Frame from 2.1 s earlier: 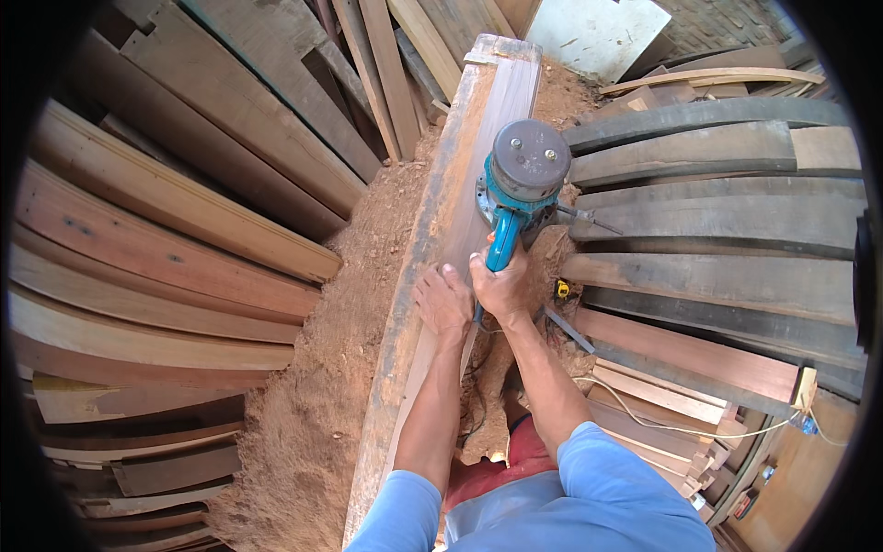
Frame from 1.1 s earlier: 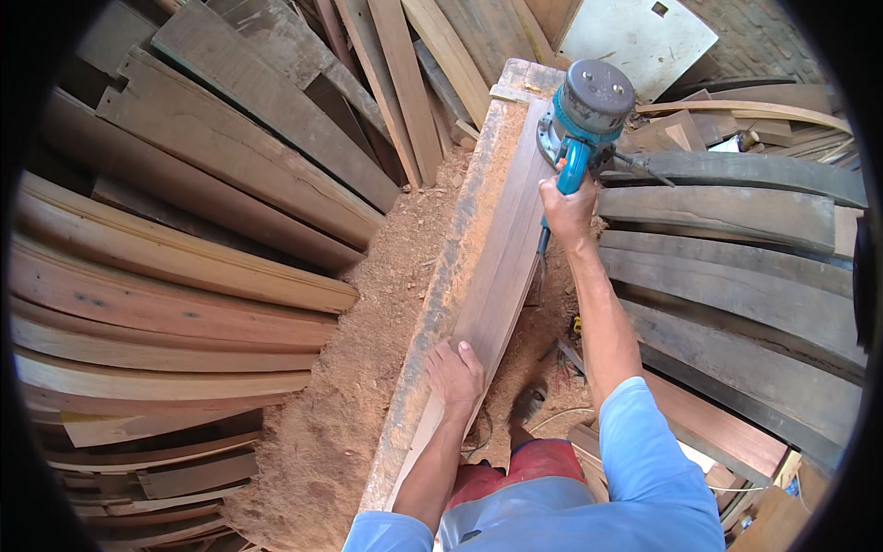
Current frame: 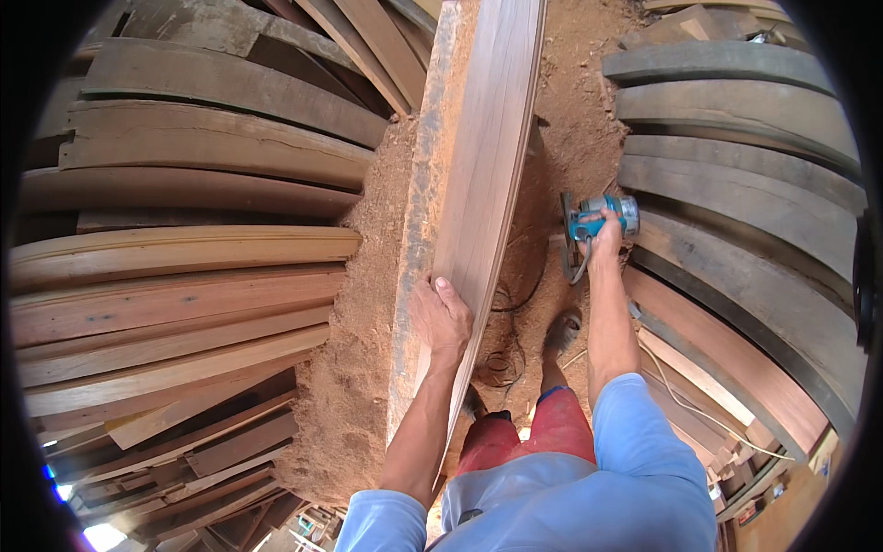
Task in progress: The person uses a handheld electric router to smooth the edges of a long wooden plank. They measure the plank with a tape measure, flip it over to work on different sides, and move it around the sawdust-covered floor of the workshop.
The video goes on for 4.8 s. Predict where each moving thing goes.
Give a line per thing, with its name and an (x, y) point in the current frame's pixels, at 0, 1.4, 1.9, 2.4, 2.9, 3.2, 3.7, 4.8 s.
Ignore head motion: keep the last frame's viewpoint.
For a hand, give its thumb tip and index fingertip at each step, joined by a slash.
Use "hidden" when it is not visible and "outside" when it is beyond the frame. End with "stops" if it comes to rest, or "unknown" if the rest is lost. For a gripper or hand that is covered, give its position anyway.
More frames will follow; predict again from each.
teal handheld electric router: (602, 221) (582, 251) (582, 251) (582, 251) (582, 251) (582, 251) (582, 251) hidden
long pale brown plank with routed edge: (472, 235) (462, 263) (454, 307) (456, 352) (420, 387) (411, 385) (418, 390) (436, 343)
left hand: (442, 281)/(428, 275) (438, 274)/(418, 267) (452, 352)/(415, 332) (458, 445)/(423, 431) (427, 449)/(398, 432) (419, 443)/(393, 421) (422, 440)/(398, 421) (419, 434)/(413, 428)
right hand: (602, 206)/(600, 211) (583, 298)/(584, 300) (509, 362)/(510, 356) (465, 351)/(478, 345) (418, 363)/(447, 348) (408, 352)/(449, 333) (411, 347)/(447, 330) (495, 126)/(540, 132)

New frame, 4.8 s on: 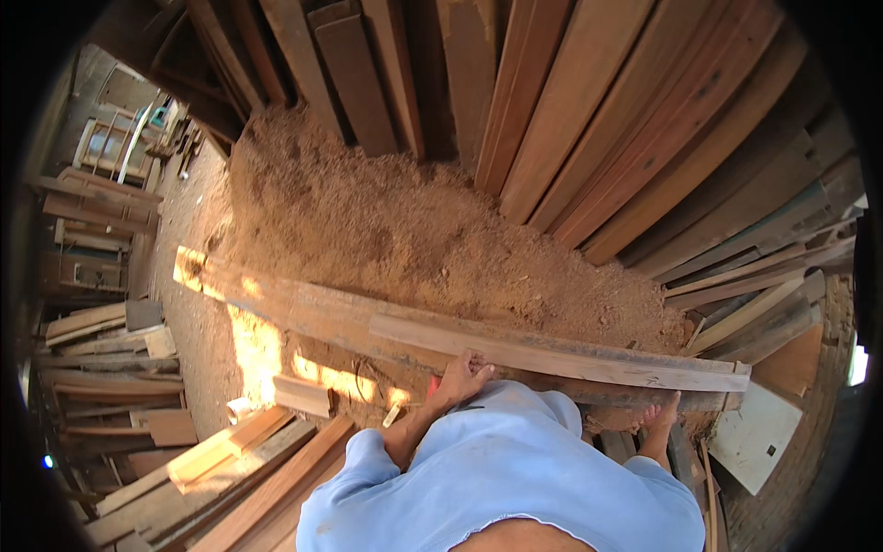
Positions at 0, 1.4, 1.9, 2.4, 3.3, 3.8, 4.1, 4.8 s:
long pale brown plank with routed edge: (552, 359) (393, 249) (487, 12) (717, 179) (740, 160) (743, 120) (694, 88) (400, 50)
left hand: (489, 368)/(476, 350) (203, 251)/(209, 223) unknown
right hand: (677, 391)/(662, 404) (611, 302)/(597, 291) (545, 273)/(551, 262) (673, 270)/(790, 221) (738, 212)/(775, 187) (681, 219)/(756, 186) (683, 179)/(703, 132) outside

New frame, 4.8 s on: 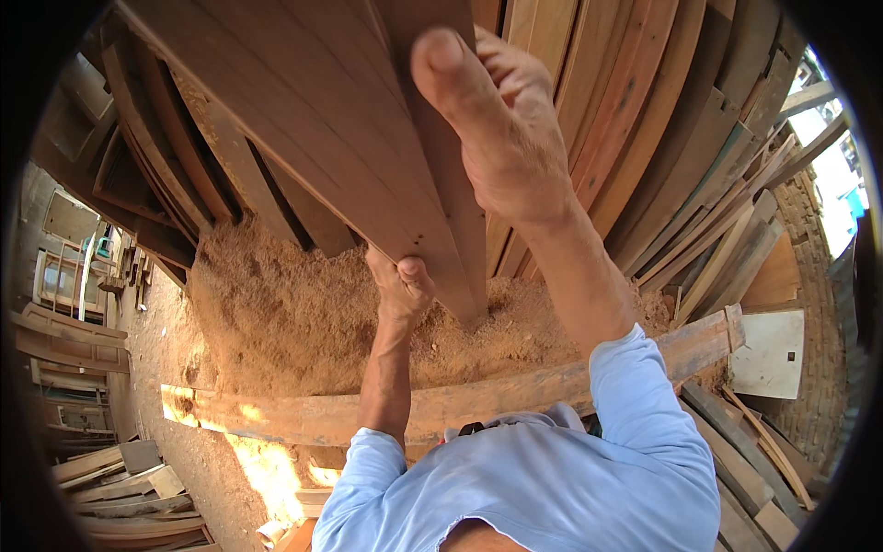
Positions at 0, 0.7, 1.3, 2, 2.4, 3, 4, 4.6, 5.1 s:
long pale brown plank with routed edge: (373, 152) (427, 46) (465, 75) (465, 75) (465, 75) (465, 75) (465, 75) hidden hidden
left hand: (412, 266)/(418, 226) (431, 150)/(410, 127) (445, 244)/(430, 226) (490, 384)/(500, 376) (467, 396)/(477, 371) (512, 408)/(516, 378) (417, 459)/(392, 445) (341, 491)/(314, 485) (311, 504)/(301, 500)
right hand: (429, 64)/(401, 82) (464, 55)/(479, 43) (540, 320)/(547, 324) (497, 363)/(495, 369) (480, 373)/(480, 378) (517, 378)/(518, 383) (393, 438)/(400, 439) (318, 473)/(323, 475) (300, 498)/(307, 499)

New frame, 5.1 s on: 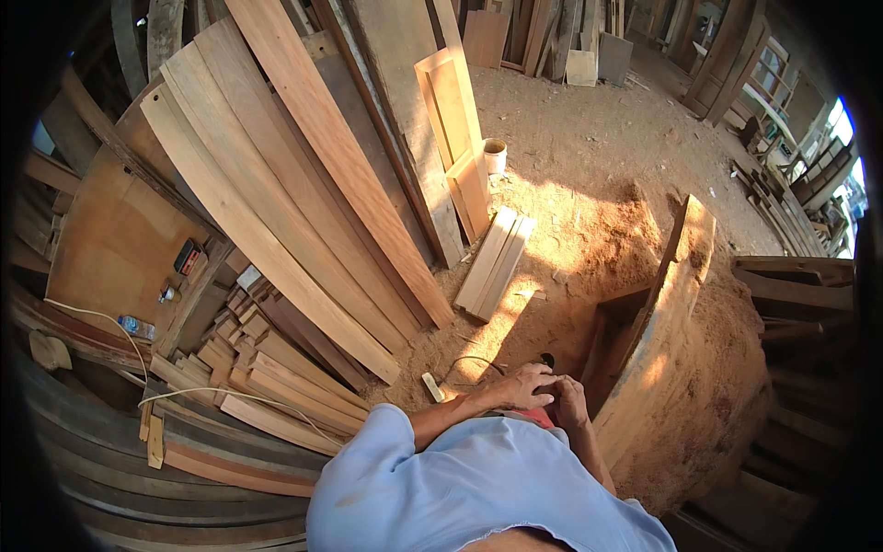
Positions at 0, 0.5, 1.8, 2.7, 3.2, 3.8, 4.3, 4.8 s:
long reddish-grained wooden plank: (338, 159) (338, 159) (338, 159) (316, 147) (275, 185) (254, 212) (264, 149) (258, 112)
left hand: (549, 402)/(558, 378) (567, 311)/(566, 291) (366, 223)/(337, 220) (319, 127)/(289, 140) (312, 205)/(270, 208) (284, 238)/(271, 231) (310, 204)/(306, 195) (334, 216)/(330, 200)
right hand: (561, 380)/(554, 388) (569, 293)/(566, 298) (538, 292)/(539, 298) (548, 274)/(548, 280) (531, 259)/(531, 264) (537, 267)/(537, 274) (463, 188)/(464, 191) (371, 142)/(354, 140)

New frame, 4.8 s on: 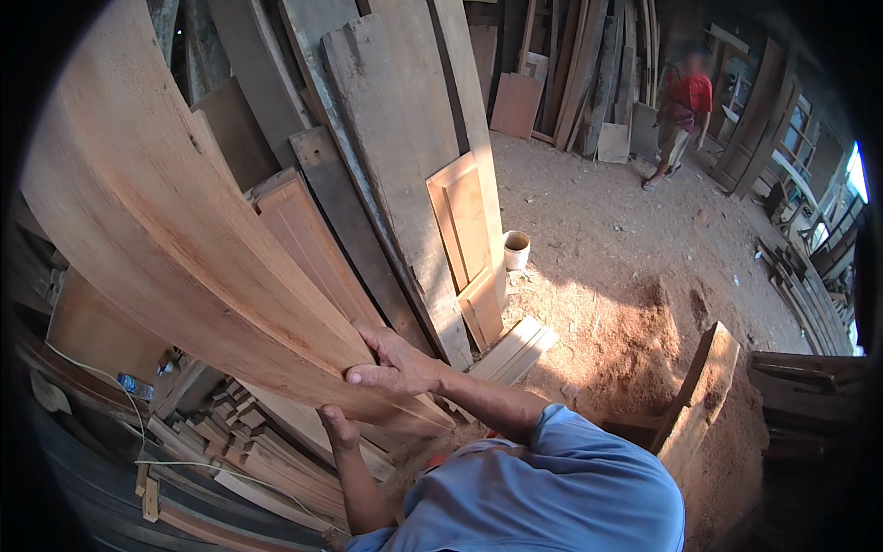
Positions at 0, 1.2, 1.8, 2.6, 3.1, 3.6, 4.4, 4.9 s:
long reddish-grained wooden plank: (228, 276) (262, 484) outside outside outside outside outside outside
left hand: (319, 407)/(320, 365) (381, 526)/(313, 538) outside/(334, 551) outside outside outside outside outside
right hand: (349, 378)/(336, 340) (395, 498)/(353, 467) (368, 537)/(337, 530) (399, 530)/(397, 531) (422, 526)/(422, 525) (445, 539)/(445, 536) outside outside

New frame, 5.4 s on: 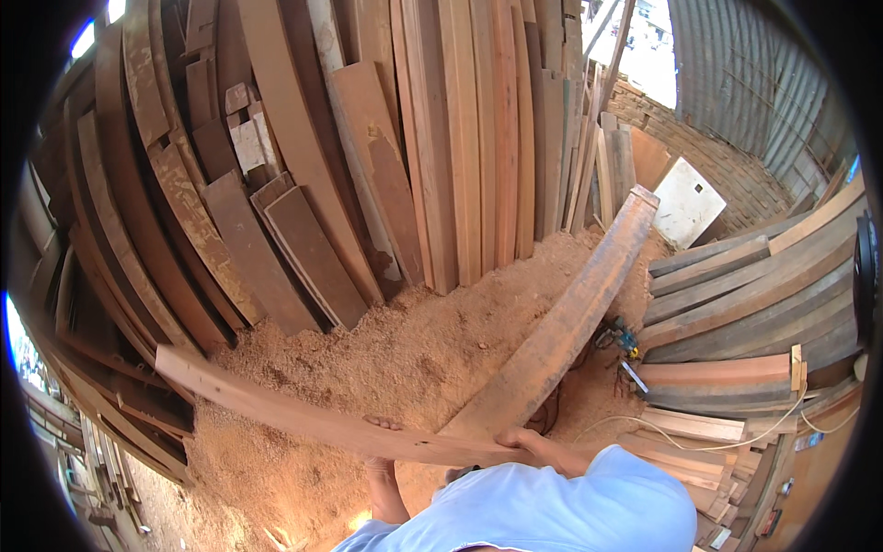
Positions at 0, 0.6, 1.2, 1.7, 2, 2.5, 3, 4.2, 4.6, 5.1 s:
long reddish-grained wooden plank: (414, 446) (476, 467) (473, 458) (464, 465) (467, 446) (471, 450) (496, 421) (544, 341) (548, 343) (578, 307)
left hand: (347, 436)/(374, 422) (370, 528)/(376, 496) (419, 543)/(407, 511) (432, 502)/(442, 485) (463, 459)/(471, 474) (496, 430)/(469, 412) (486, 453)/(472, 435) (514, 421)/(494, 391) (522, 392)/(500, 371) (593, 318)/(583, 295)
right hand: (489, 438)/(492, 437) (488, 436)/(495, 438) (488, 418)/(496, 414) (489, 395)/(499, 390) (490, 397)/(491, 389) (507, 402)/(499, 387) (513, 387)/(517, 380) (605, 414)/(605, 420) (602, 416)/(600, 423) (626, 411)/(623, 416)

